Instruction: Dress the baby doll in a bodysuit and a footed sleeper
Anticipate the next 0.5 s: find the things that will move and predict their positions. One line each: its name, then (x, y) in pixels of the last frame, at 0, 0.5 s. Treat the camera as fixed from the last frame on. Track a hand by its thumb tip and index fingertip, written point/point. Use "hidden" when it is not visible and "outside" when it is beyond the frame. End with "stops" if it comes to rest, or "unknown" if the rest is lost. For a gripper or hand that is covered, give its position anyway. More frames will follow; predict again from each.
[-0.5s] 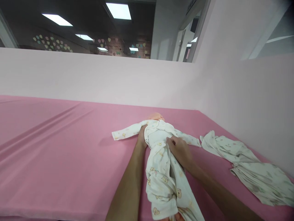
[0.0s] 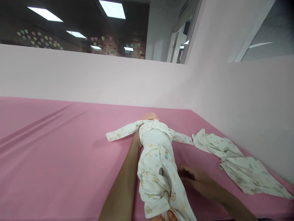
right hand: (180, 176)/(178, 177) (175, 158)/(177, 163)

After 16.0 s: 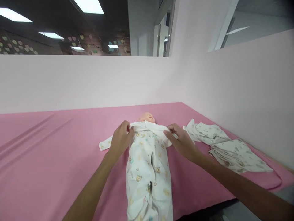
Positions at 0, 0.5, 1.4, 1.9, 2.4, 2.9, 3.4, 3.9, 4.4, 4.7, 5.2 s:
white bear-print long-sleeved baby top: (148, 128) (146, 132) (148, 133) (150, 136) (147, 142) (147, 144) stops
left hand: (131, 130)/(130, 132) (127, 142)/(128, 139) (136, 146)/(138, 150) (145, 153)/(146, 158) (141, 123)/(144, 126) (145, 126)/(145, 128) (146, 123)/(145, 119) (144, 124)/(148, 126) (143, 125)/(147, 126) (142, 126)/(143, 127) (144, 130)/(147, 132)
right hand: (167, 132)/(167, 135) (169, 153)/(166, 144) (160, 146)/(159, 149) (156, 156)/(158, 161) unknown

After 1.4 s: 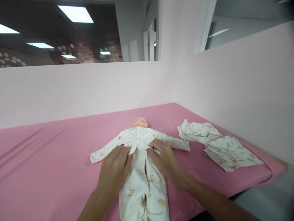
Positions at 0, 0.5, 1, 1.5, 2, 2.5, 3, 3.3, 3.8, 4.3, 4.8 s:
white bear-print long-sleeved baby top: (140, 139) (142, 142) (140, 148) (142, 149) (141, 150) stops
left hand: (128, 154)/(131, 158) (136, 161)/(138, 166) (133, 129)/(136, 132) (138, 132)/(138, 133) (138, 128)/(138, 123) (137, 129)/(141, 131) (135, 131)/(140, 130) (134, 132)/(137, 132) (136, 136)/(140, 137) (138, 136)/(142, 138) (136, 137)/(140, 135)
right hand: (153, 151)/(152, 155) (149, 162)/(151, 168) unknown

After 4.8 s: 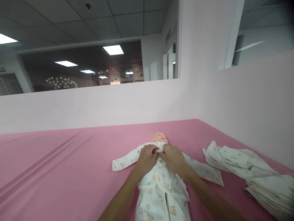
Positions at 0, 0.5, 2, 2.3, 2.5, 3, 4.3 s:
white bear-print long-sleeved baby top: (160, 171) (161, 171) (160, 171) (159, 171) (159, 170) (160, 172) (158, 152)
left hand: (156, 153)/(160, 151) (158, 153)/(158, 157) (152, 158)/(156, 160) (151, 159)/(155, 160) (152, 159)/(156, 160) (156, 160)/(159, 162) (116, 160)/(116, 163)
right hand: (165, 153)/(166, 156) (163, 151)/(163, 156) (163, 160)/(161, 162) (163, 160)/(163, 161) (163, 163)/(164, 163) (164, 161)/(168, 161) (210, 159)/(216, 163)

